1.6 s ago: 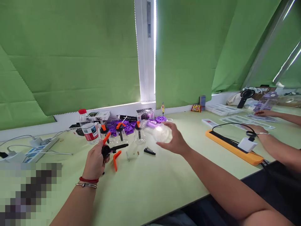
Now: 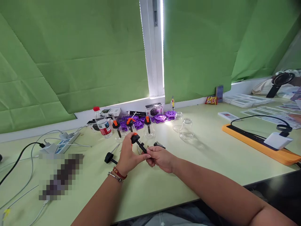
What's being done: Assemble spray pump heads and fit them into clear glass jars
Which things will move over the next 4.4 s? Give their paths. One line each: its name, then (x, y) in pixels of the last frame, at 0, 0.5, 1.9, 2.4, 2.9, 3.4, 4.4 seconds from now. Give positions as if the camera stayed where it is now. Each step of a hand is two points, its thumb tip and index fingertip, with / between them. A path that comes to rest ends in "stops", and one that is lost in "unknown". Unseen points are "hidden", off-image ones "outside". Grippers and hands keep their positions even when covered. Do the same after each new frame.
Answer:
black pump head with metal spout: (135, 139) (139, 143) (143, 149) stops
orange trigger lever: (134, 134) hidden (128, 148) stops
black pump tube: (144, 149) (145, 153) (148, 155) stops
left hand: (148, 153)/(136, 133) (149, 159)/(139, 137) (152, 158)/(141, 139) (151, 157)/(140, 139) (151, 158)/(140, 140) (151, 158)/(141, 141) (151, 158)/(142, 144)
right hand: (145, 148)/(147, 157) (143, 151)/(144, 158) (153, 153)/(147, 155) stops

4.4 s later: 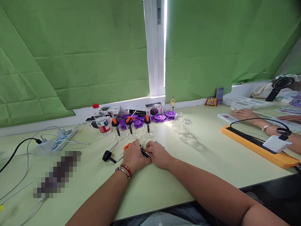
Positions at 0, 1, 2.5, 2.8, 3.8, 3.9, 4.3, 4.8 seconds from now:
black pump head with metal spout: (142, 149) (142, 150) (136, 154) (135, 152) (129, 146) stops
black pump tube: (146, 154) (146, 155) (153, 150) (154, 149) (156, 145) (154, 147) stops
left hand: (149, 157)/(141, 143) (149, 157)/(141, 145) (145, 157)/(136, 153) (145, 147)/(144, 145) (149, 152)/(150, 153) (148, 152)/(150, 153) (148, 152)/(149, 152) (147, 148)/(151, 152)
right hand: (151, 153)/(144, 155) (151, 154)/(145, 157) (157, 152)/(155, 151) (158, 149)/(157, 149) (159, 145)/(160, 142) (158, 149)/(160, 146) (158, 151)/(162, 153) (150, 152)/(146, 153)

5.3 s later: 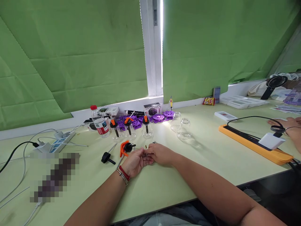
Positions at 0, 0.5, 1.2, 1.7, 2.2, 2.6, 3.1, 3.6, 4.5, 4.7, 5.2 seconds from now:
black pump head with metal spout: (128, 148) (128, 148) (128, 148) (128, 148) (128, 148) (128, 147) (129, 147) (131, 144) (142, 149) (143, 147) (144, 155)
orange trigger lever: (123, 150) (123, 150) (123, 150) (123, 150) (123, 150) (126, 153) (130, 156) (132, 159) (139, 163) (140, 159) (138, 167)
left hand: (145, 148)/(150, 152) (146, 148)/(149, 152) (146, 149)/(149, 152) (146, 149)/(149, 152) (146, 149)/(149, 152) (139, 142)/(140, 144) (131, 149)/(128, 148) (133, 148)/(133, 144) (145, 156)/(143, 144) (142, 149)/(140, 142) (142, 150)/(144, 153)
right hand: (150, 155)/(145, 159) (156, 139)/(155, 137) (154, 140)/(156, 137) (155, 141)/(156, 138) (156, 138)/(157, 135) (158, 143)/(158, 143) (159, 140)/(158, 140) (149, 142)/(148, 143) (145, 147)/(141, 148) (146, 145)/(144, 142) (147, 157)/(141, 150)

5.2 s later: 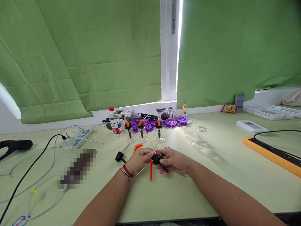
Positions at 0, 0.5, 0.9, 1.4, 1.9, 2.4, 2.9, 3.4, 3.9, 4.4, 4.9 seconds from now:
black pump head with metal spout: (157, 159) (154, 162) (157, 162) (158, 165) (157, 164) (158, 162) (158, 158) (166, 144) (164, 147) (157, 152) (103, 138)
orange trigger lever: (151, 169) (149, 172) (155, 174) (157, 177) (157, 176) (158, 173) (157, 171) (131, 148) (136, 146) stops
small metal pin: (155, 153) (154, 153) (154, 154) (147, 150) stops
left hand: (156, 153)/(157, 157) (156, 151)/(153, 156) (153, 149)/(153, 155) (147, 143)/(148, 148) (142, 148)/(143, 153) (144, 157)/(146, 162) (158, 162)/(155, 163) (133, 141)/(132, 146) (134, 147)/(134, 150) (163, 163)/(163, 144) (108, 141)/(105, 136)
right hand: (160, 161)/(153, 153) (156, 160)/(154, 159) (157, 156)/(156, 161) (157, 157)/(157, 163) (157, 158)/(157, 164) (158, 156)/(158, 162) (159, 153)/(157, 157) (169, 140)/(166, 143) (166, 142)/(164, 145) (159, 155)/(156, 146) (160, 156)/(158, 141)

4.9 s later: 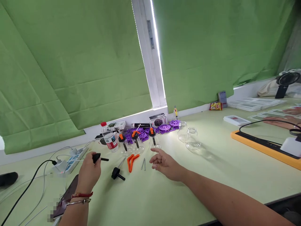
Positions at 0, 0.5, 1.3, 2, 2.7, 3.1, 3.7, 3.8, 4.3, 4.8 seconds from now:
black pump head with metal spout: (96, 158) (103, 173) (102, 178) stops
clear glass jar: (154, 143) (154, 143) (139, 167) (135, 198) (133, 196) (130, 193) (129, 192) (129, 190) (138, 177) (149, 164)
black pump head with orange trigger: (152, 132) (152, 133) (132, 158) (132, 167) (131, 165) (131, 165) (131, 165) (129, 164) (126, 163) (134, 167)
left hand: (102, 159)/(99, 155) (110, 171)/(106, 169) (140, 160)/(130, 146) (138, 167)/(139, 160) (136, 163)/(138, 161) (132, 160)/(138, 161) (132, 159)/(137, 162) (130, 159)/(136, 161) (125, 155)/(128, 155) (135, 158)/(137, 159)
right hand: (155, 167)/(152, 151) (152, 147)/(156, 133) (139, 185)/(139, 163) (152, 152)/(156, 161) (152, 154)/(155, 158) (152, 159)/(154, 156) (153, 157)/(155, 156) (153, 157)/(155, 157) (154, 162)/(154, 164) (151, 156)/(152, 156)

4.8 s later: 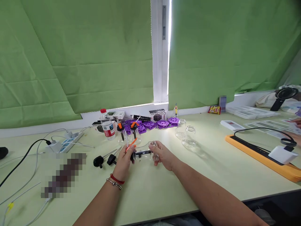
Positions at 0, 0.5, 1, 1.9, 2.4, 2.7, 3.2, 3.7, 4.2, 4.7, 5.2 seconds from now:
clear glass jar: (147, 153) (148, 149) (148, 151) (146, 154) (146, 153) (168, 134) (171, 134) (173, 132) stops
black pump head with orange trigger: (132, 154) (132, 155) (131, 154) (130, 156) (128, 153) (120, 149) (125, 151) (128, 152) (135, 143) (140, 147) (140, 149)
left hand: (133, 146)/(135, 147) (132, 144)/(132, 151) (131, 144)/(131, 152) (130, 142)/(131, 153) (127, 142)/(127, 151) (117, 140)/(118, 149) (124, 142)/(124, 151) (129, 143)/(127, 151) (137, 149)/(131, 141) (149, 167)/(140, 142) (151, 166)/(141, 145)
right hand: (150, 145)/(150, 147) (151, 155)/(148, 139) (153, 150)/(149, 140) (154, 160)/(143, 152) (150, 158)/(148, 143) (163, 143)/(165, 129) (166, 139)/(175, 132) (164, 138)/(173, 126) (147, 152)/(145, 158) (145, 156)/(145, 164) (144, 158)/(147, 167)

